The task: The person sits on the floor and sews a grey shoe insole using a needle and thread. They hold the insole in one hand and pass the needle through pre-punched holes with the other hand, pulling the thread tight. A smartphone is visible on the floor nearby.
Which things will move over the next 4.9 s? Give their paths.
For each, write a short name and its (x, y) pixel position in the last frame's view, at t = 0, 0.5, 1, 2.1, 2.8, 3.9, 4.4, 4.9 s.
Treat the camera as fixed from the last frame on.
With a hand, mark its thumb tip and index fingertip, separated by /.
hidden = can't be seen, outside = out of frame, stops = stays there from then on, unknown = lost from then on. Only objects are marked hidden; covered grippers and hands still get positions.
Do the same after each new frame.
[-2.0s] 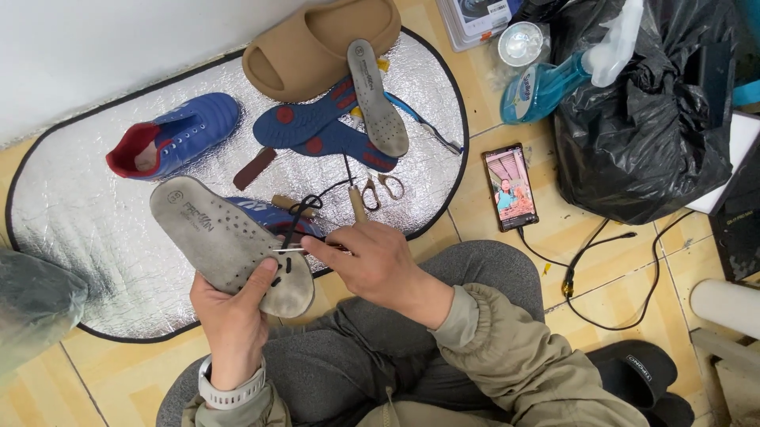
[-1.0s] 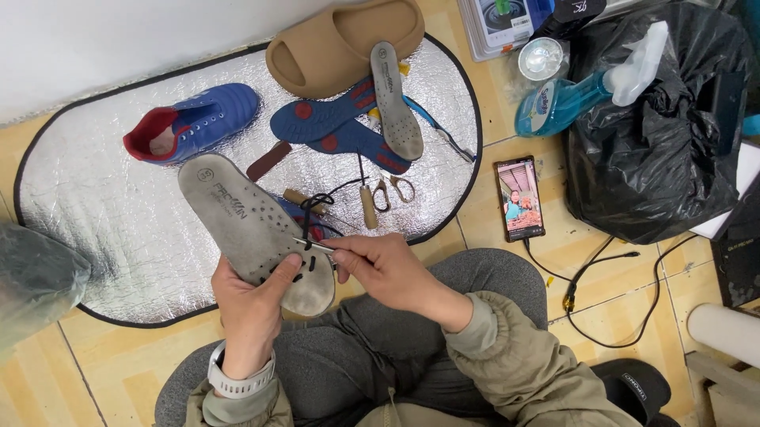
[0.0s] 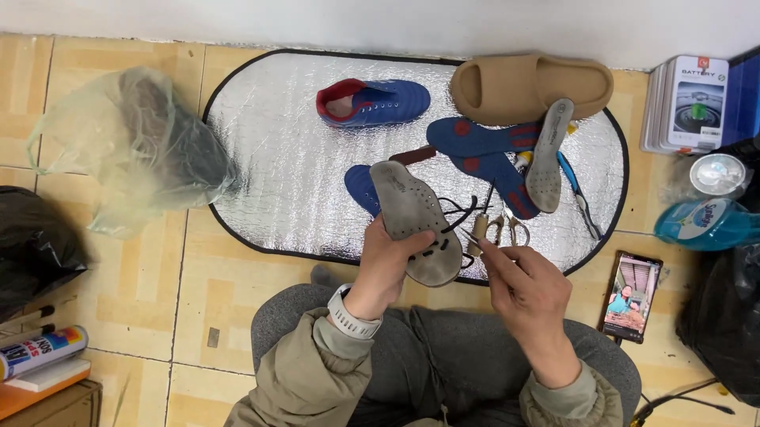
grey perforated insole with black stitches: (412, 219) (410, 216) (417, 214) (414, 200) (415, 200) (418, 201) stops
black shoelace: (460, 213) (461, 211) (466, 212) (487, 206) (482, 205) (478, 206) (465, 212) (460, 213)
left hand: (433, 231)/(417, 208) (429, 238)/(422, 210) (442, 233)/(427, 208) (444, 233)/(424, 207) (443, 235)/(425, 210) (448, 235)/(431, 210) (445, 236)/(431, 205) (441, 236)/(427, 204)
right hand: (491, 249)/(478, 245) (484, 261)/(474, 246) (487, 256)/(466, 246) (485, 251)/(471, 231) (485, 251)/(471, 232) (485, 252)/(477, 235) (487, 260)/(469, 245) (479, 257)/(461, 246)

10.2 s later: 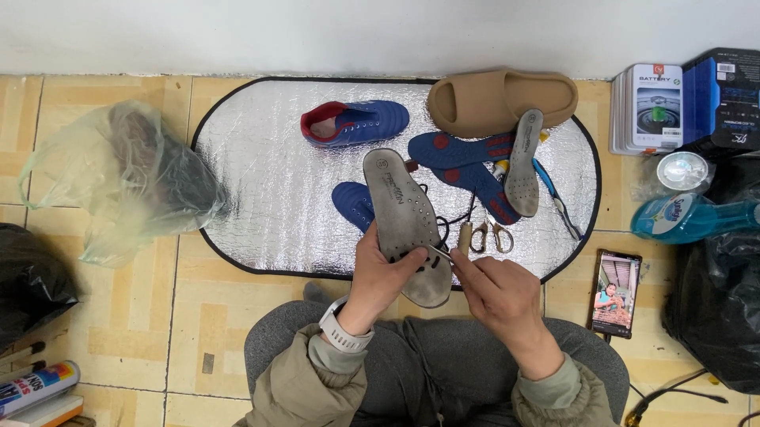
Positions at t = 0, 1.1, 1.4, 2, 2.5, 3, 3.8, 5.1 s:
grey perforated insole with black stitches: (405, 224) (417, 225) (418, 222) (414, 224) (411, 229) (409, 242) (388, 237) (400, 231)
metal tweezers: (451, 259) (459, 254) (466, 249) (468, 246) (492, 246) (487, 254) (555, 215) (454, 263)
black shoelace: (444, 225) (453, 242) (454, 237) (451, 231) (447, 226) (441, 270) (469, 239) (446, 221)
left hand: (426, 248)/(413, 218) (428, 240)/(420, 216) (428, 232)/(420, 211) (426, 231)/(416, 214) (427, 240)/(411, 220) (411, 258)/(409, 232) (402, 255)/(395, 222) (419, 246)/(408, 227)
right hand: (460, 262)/(453, 250) (470, 259)/(463, 248) (471, 256)/(466, 244) (472, 253)/(463, 241) (482, 249)/(477, 233) (460, 265)/(460, 237) (535, 225)/(551, 202) (454, 268)/(450, 254)

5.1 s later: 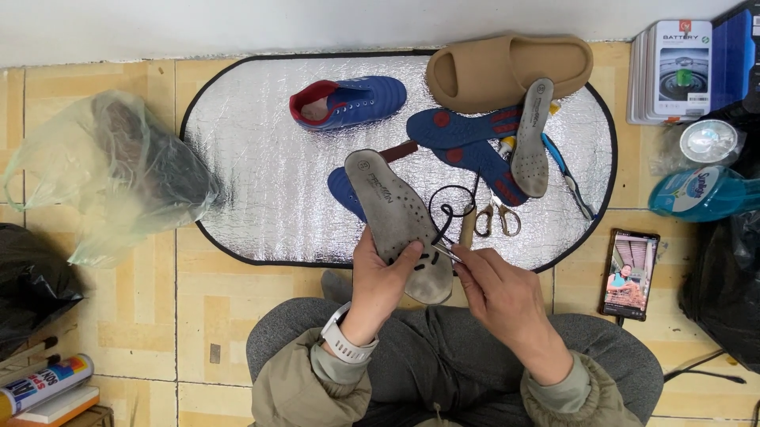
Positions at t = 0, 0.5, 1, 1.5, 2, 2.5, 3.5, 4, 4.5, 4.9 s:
black shoelace: (446, 211) (464, 209) (477, 212) (469, 214) (471, 215) (470, 213) (472, 216) (465, 215) (442, 218) (441, 218)
left hand: (417, 239)/(406, 218) (421, 252)/(401, 222) (418, 248)/(400, 219) (421, 252)/(403, 221) (420, 253)/(404, 222) (420, 256)/(405, 224) (420, 255)/(404, 221) (433, 254)/(415, 221) (419, 246)/(402, 213) (417, 244)/(402, 213)
right hand: (457, 262)/(452, 247) (470, 252)/(454, 233) (469, 261)/(468, 251) (463, 265)/(452, 253) (464, 263)/(461, 248) (469, 267)/(460, 243) (468, 263)/(464, 246) (465, 259)/(456, 248) (470, 256)/(455, 249) (470, 256)/(450, 252)

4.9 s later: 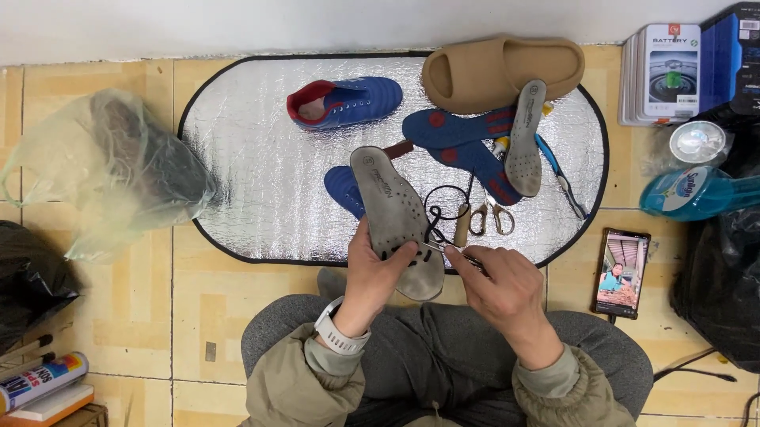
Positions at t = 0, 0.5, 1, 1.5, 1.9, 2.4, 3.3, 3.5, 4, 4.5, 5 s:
right hand: (465, 252)/(445, 248) (455, 258)/(448, 246) (455, 258)/(448, 244) (458, 260)/(443, 254) (458, 259)/(444, 245) (455, 257)/(441, 245) (459, 257)/(442, 247) (457, 266)/(442, 255) (459, 265)/(441, 261) (458, 261)/(445, 247) (454, 261)/(439, 246)

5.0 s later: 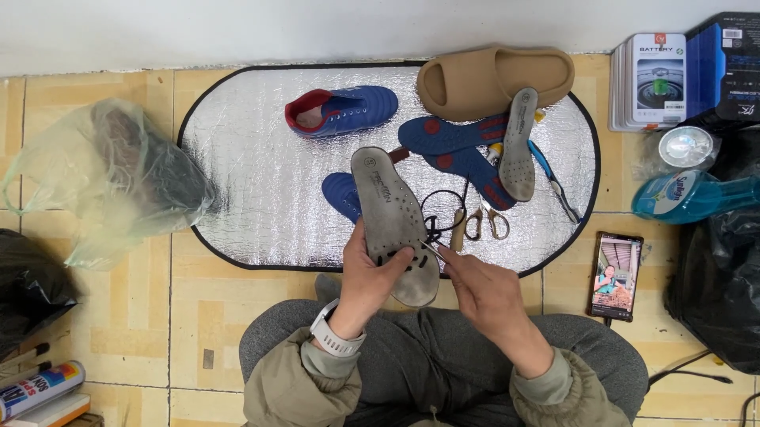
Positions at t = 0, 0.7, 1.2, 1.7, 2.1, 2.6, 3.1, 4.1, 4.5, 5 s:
left hand: (414, 245)/(398, 213) (413, 247)/(398, 215) (414, 246)/(399, 215) (413, 249)/(399, 220) (414, 246)/(401, 217) (413, 246)/(400, 217) (412, 249)/(397, 215) (403, 248)/(386, 220) (401, 246)/(382, 215) (399, 243)/(380, 215)
right hand: (448, 263)/(434, 249) (455, 265)/(437, 258) (456, 264)/(439, 261) (457, 268)/(437, 262) (450, 267)/(435, 257) (447, 264)/(437, 247) (448, 265)/(435, 249) (458, 277)/(451, 254) (640, 281)/(629, 267) (687, 271)/(682, 251)

